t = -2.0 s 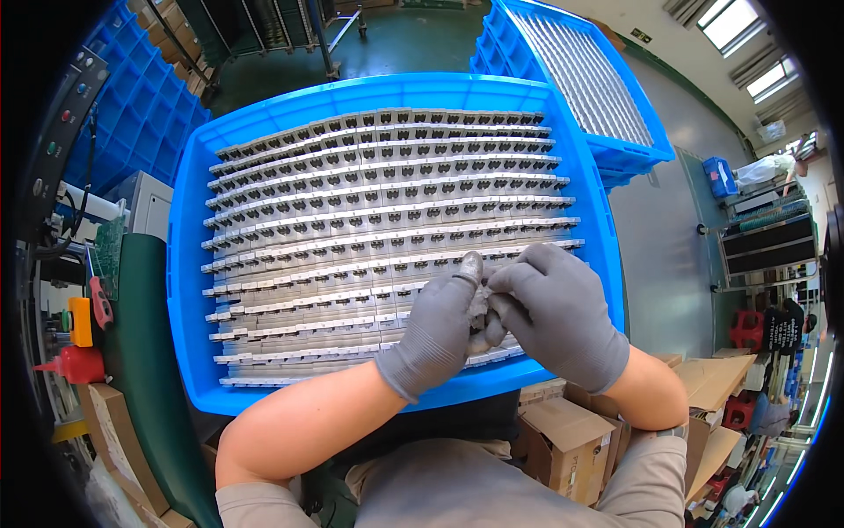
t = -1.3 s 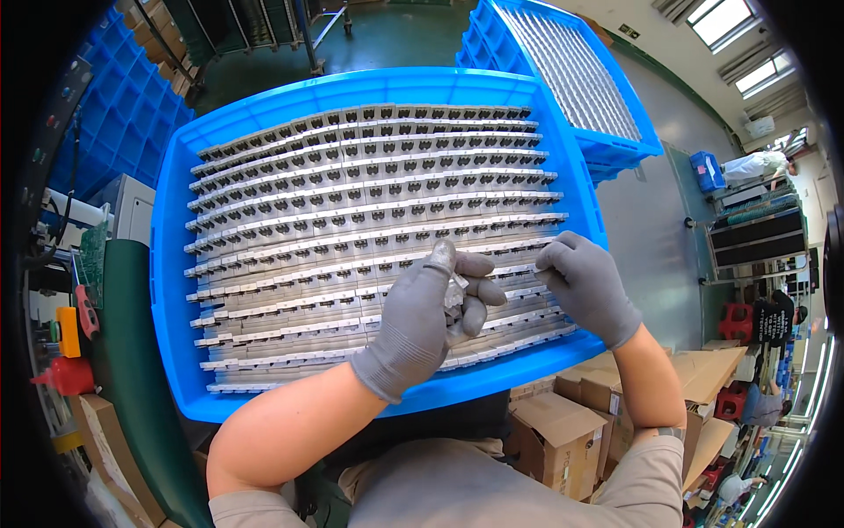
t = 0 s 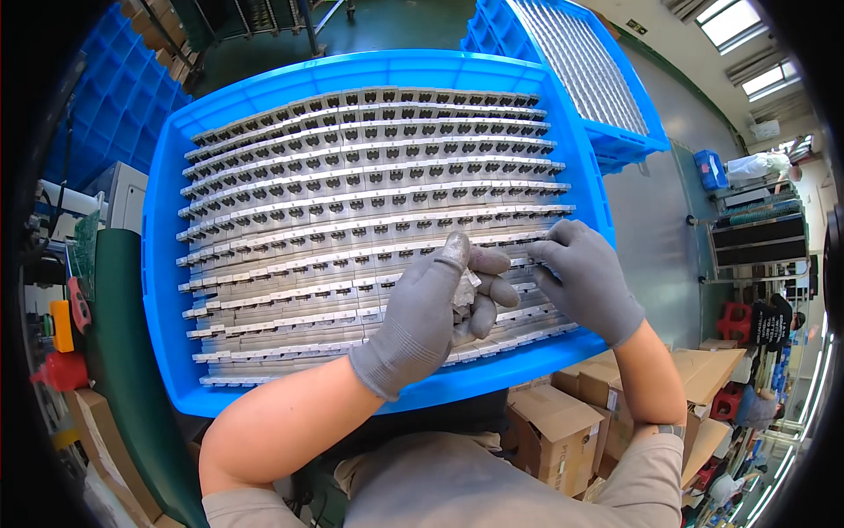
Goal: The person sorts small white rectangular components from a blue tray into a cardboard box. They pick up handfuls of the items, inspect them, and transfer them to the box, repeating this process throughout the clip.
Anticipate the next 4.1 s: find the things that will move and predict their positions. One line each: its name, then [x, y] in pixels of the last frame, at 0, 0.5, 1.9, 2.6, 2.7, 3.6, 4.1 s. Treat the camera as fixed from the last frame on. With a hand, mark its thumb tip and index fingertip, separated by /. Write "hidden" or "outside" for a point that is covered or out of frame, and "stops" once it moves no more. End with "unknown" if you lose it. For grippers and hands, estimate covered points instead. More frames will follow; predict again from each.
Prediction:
handful of small white components: [466, 290] [470, 293] hidden hidden hidden [432, 310] [445, 318]
left hand: [452, 231]/[496, 263] [462, 234]/[509, 271] [468, 236]/[492, 262] [470, 236]/[493, 263] [469, 236]/[492, 263] [380, 264]/[447, 243] [401, 281]/[453, 261]
right hand: [544, 268]/[537, 253] [509, 299]/[504, 276] [533, 272]/[529, 261] [547, 298]/[521, 273] [555, 297]/[532, 270] [473, 353]/[466, 333] [476, 353]/[482, 344]

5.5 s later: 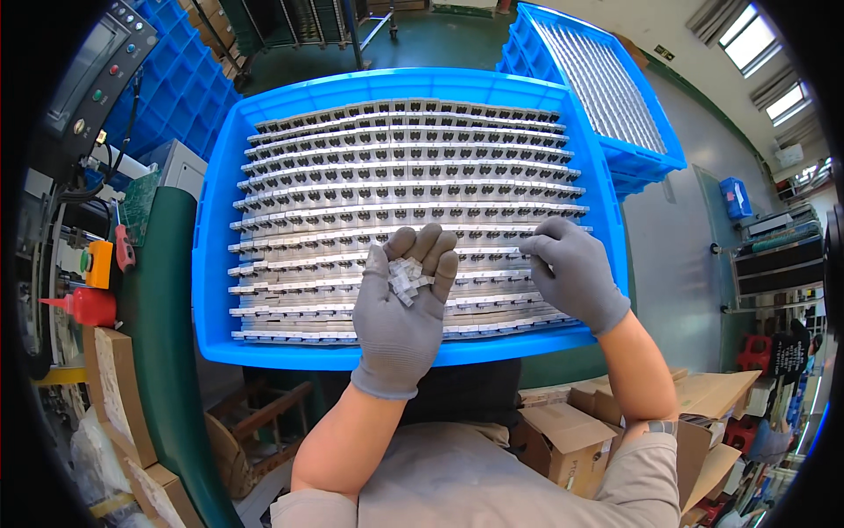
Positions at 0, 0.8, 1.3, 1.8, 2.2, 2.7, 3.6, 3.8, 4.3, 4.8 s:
handful of small white components: [407, 279] [432, 285] [433, 287] [429, 287] [393, 286] [382, 287] [385, 288] [395, 288] [411, 294] [361, 302]
small white rectangular component: hidden hidden [451, 297] [459, 293] [520, 231] [502, 255] hidden hidden hidden hidden
left hand: [369, 249]/[408, 232] [394, 258]/[438, 229] [395, 264]/[431, 234] [392, 263]/[428, 234] [354, 261]/[388, 238] [342, 262]/[375, 240] [345, 262]/[382, 240] [352, 262]/[392, 233] [371, 268]/[411, 238] [333, 260]/[356, 256]
right hand: [536, 264]/[527, 254] [457, 305]/[457, 284] [465, 304]/[469, 287] [473, 298]/[481, 290] [525, 249]/[529, 240] [514, 262]/[514, 255] [525, 280]/[506, 262] [509, 281]/[496, 260] [452, 308]/[457, 298] [502, 255]/[504, 251]

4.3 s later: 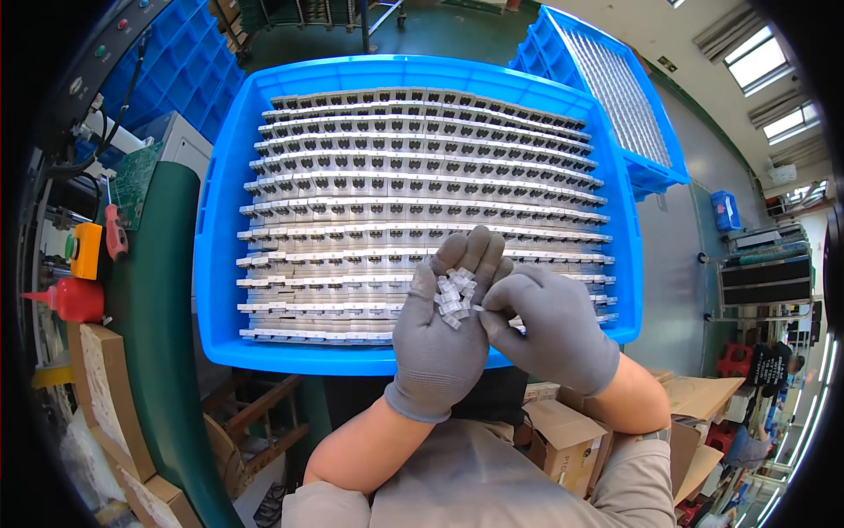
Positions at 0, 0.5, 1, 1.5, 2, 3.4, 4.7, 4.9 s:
handful of small white components: [455, 296] [401, 302] [405, 299] [437, 293] [440, 292] [416, 288] [387, 286] [387, 288]
left hand: [412, 267]/[459, 238] [368, 255]/[400, 253] [370, 254]/[404, 252] [392, 264]/[441, 233] [399, 265]/[437, 238] [372, 260]/[414, 227] [346, 264]/[379, 241] [348, 265]/[381, 245]
right hand: [495, 311]/[503, 301] [532, 258]/[535, 254] [538, 264]/[531, 252] [466, 330]/[464, 311] [497, 304]/[501, 293] [494, 301]/[491, 276] [510, 257]/[512, 255] [503, 253]/[509, 251]

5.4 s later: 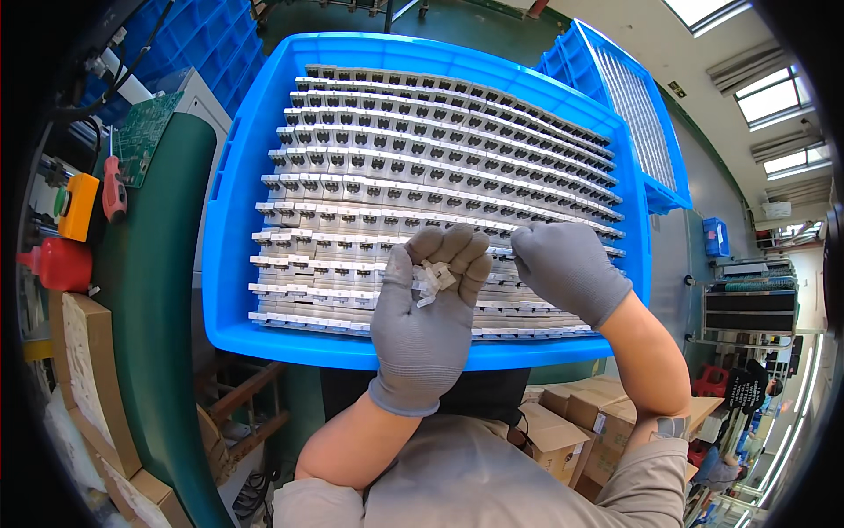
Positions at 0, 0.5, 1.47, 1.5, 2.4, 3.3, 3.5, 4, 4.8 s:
handful of small white components: [434, 281] [442, 279] [401, 276] [398, 275] [396, 274] [396, 277] [398, 276] [399, 278] [425, 279]
left hand: [388, 253]/[433, 234] [396, 252]/[445, 216] [367, 250]/[406, 228] [362, 250]/[402, 229] [355, 249]/[398, 230] [355, 251]/[399, 230] [356, 251]/[399, 230] [358, 252]/[400, 229] [384, 256]/[432, 219]
right hand: [531, 256]/[532, 250] [503, 308]/[500, 285] [515, 250]/[517, 242] [512, 252]/[514, 245] [512, 264]/[506, 252] [502, 262]/[499, 249] [502, 257]/[501, 245] [498, 312]/[498, 263] [433, 325]/[426, 299]

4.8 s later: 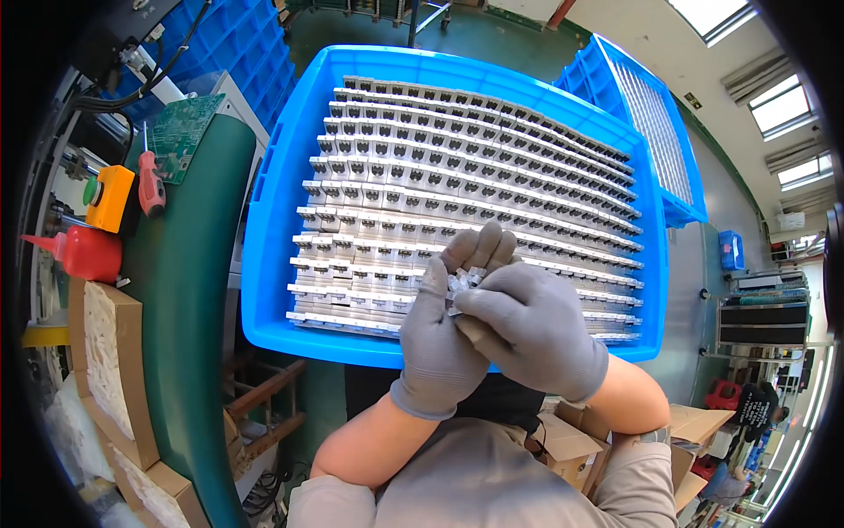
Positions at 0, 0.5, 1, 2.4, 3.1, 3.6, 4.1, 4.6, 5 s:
handful of small white components: [463, 285] [427, 283] [403, 278] [446, 289] [397, 277] [400, 280] [431, 288] [413, 284] [367, 276]
left hand: [425, 263]/[471, 230] [390, 259]/[426, 234] [361, 256]/[401, 232] [406, 267]/[454, 230] [358, 257]/[392, 239] [359, 259]/[393, 240] [395, 265]/[442, 231] [379, 260]/[416, 232] [331, 256]/[362, 230]
right hand: [470, 328]/[466, 304] [532, 263]/[541, 255] [520, 266]/[522, 261] [463, 322]/[468, 303] [505, 263]/[509, 257] [506, 269]/[501, 256] [462, 289]/[455, 269] [485, 277]/[491, 269] [490, 261]/[487, 253]

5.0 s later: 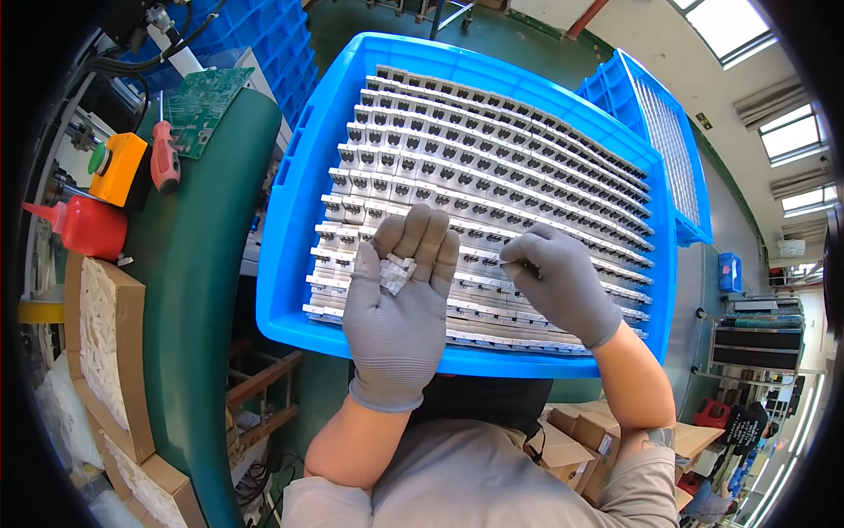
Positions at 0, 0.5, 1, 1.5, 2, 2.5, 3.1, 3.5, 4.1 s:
handful of small white components: [396, 273] [398, 275] [399, 275] [403, 275] [412, 275] [418, 277] [454, 296] [383, 275] [382, 273]
left hand: [357, 249]/[395, 224] [358, 249]/[396, 225] [359, 250]/[398, 227] [364, 250]/[405, 224] [371, 248]/[414, 218] [377, 250]/[422, 221] [420, 268]/[469, 238] [347, 249]/[376, 235] [344, 247]/[376, 235]
right hand: [513, 266]/[512, 258] [498, 269]/[508, 262] [519, 277]/[510, 263] [498, 264]/[501, 251] [523, 290]/[503, 266] [521, 287]/[500, 263] [485, 312]/[487, 301] [504, 265]/[508, 263] [492, 261]/[494, 255]

